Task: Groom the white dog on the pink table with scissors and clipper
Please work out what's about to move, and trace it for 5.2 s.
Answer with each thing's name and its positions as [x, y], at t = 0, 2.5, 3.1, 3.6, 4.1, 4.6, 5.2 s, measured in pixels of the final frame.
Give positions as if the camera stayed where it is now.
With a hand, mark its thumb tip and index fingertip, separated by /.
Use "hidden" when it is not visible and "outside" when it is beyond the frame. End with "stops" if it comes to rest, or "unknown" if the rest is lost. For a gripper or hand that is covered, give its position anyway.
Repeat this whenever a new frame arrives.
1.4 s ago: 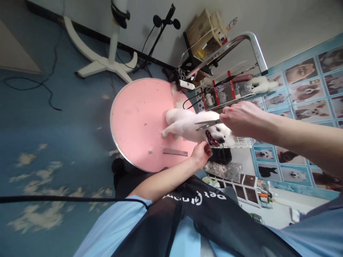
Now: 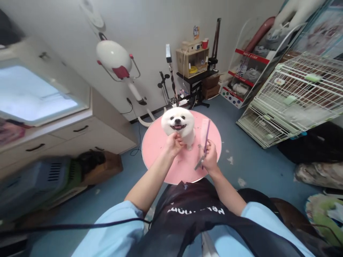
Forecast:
metal grooming scissors: [200, 162] hidden [195, 141] [194, 144] [193, 157] [181, 144] [189, 139]
purple metal comb: [206, 138] [179, 176] [190, 125] [189, 134] [198, 149] [194, 151] [194, 151]
left hand: [179, 133]/[177, 134] [183, 127]/[182, 128] [174, 130]/[175, 131] [170, 130]/[168, 130] [168, 131]/[166, 131] unknown
right hand: [200, 149]/[203, 142] [181, 170]/[181, 169] [195, 140]/[193, 140] [190, 140]/[190, 146] [187, 159]/[189, 160] [175, 151]/[179, 145] [183, 149]/[183, 143]

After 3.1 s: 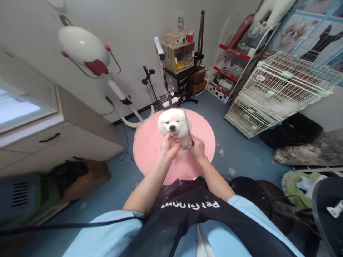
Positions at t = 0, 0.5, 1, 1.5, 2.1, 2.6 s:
metal grooming scissors: [191, 142] [191, 144] [191, 157] [178, 146] [185, 140] [186, 135]
purple metal comb: [188, 127] [189, 136] [197, 150] [196, 154] stops
left hand: [171, 133]/[172, 134] [167, 133]/[165, 134] [165, 134]/[163, 135] unknown
right hand: [192, 141]/[190, 141] [187, 142]/[187, 147] [185, 161]/[187, 161] [173, 154]/[176, 148] [181, 151]/[180, 145] [183, 148]/[181, 141]

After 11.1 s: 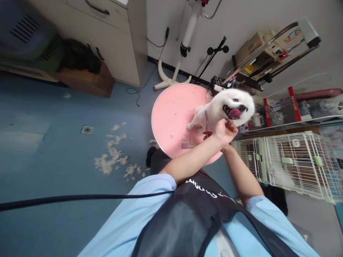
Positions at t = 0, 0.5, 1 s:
metal grooming scissors: hidden [191, 145] [197, 129]

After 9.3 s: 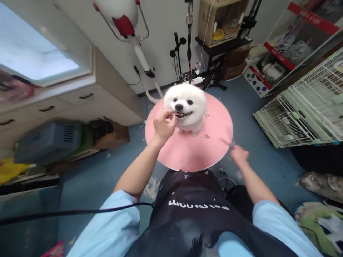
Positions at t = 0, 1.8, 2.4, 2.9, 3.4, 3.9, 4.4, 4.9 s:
metal grooming scissors: hidden [185, 128] [179, 130] [179, 128] [186, 128] [172, 131] [182, 142] [202, 165]
white fluffy dog: [186, 108] [187, 104] [187, 105] [188, 103] [188, 104] [186, 105] [186, 106] [191, 116]
left hand: [174, 114]/[173, 118] [171, 111]/[165, 115] [176, 110]/[169, 114] [174, 110]/[170, 114] [174, 111]/[170, 114] [172, 110]/[168, 112] [168, 121]/[168, 122] [183, 136]/[183, 136]

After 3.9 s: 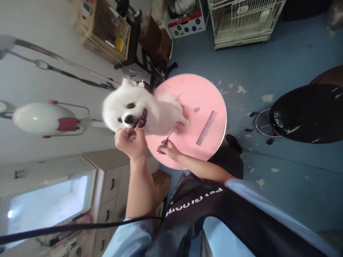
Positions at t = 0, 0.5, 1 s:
metal grooming scissors: [167, 139] [186, 135] [220, 130]
white fluffy dog: [144, 111] [145, 112] [169, 111]
left hand: [135, 130]/[133, 136] [149, 139]/[151, 139] [183, 131]/[183, 131]
right hand: [156, 147]/[162, 143] [188, 142]/[188, 140] [222, 126]/[222, 126]

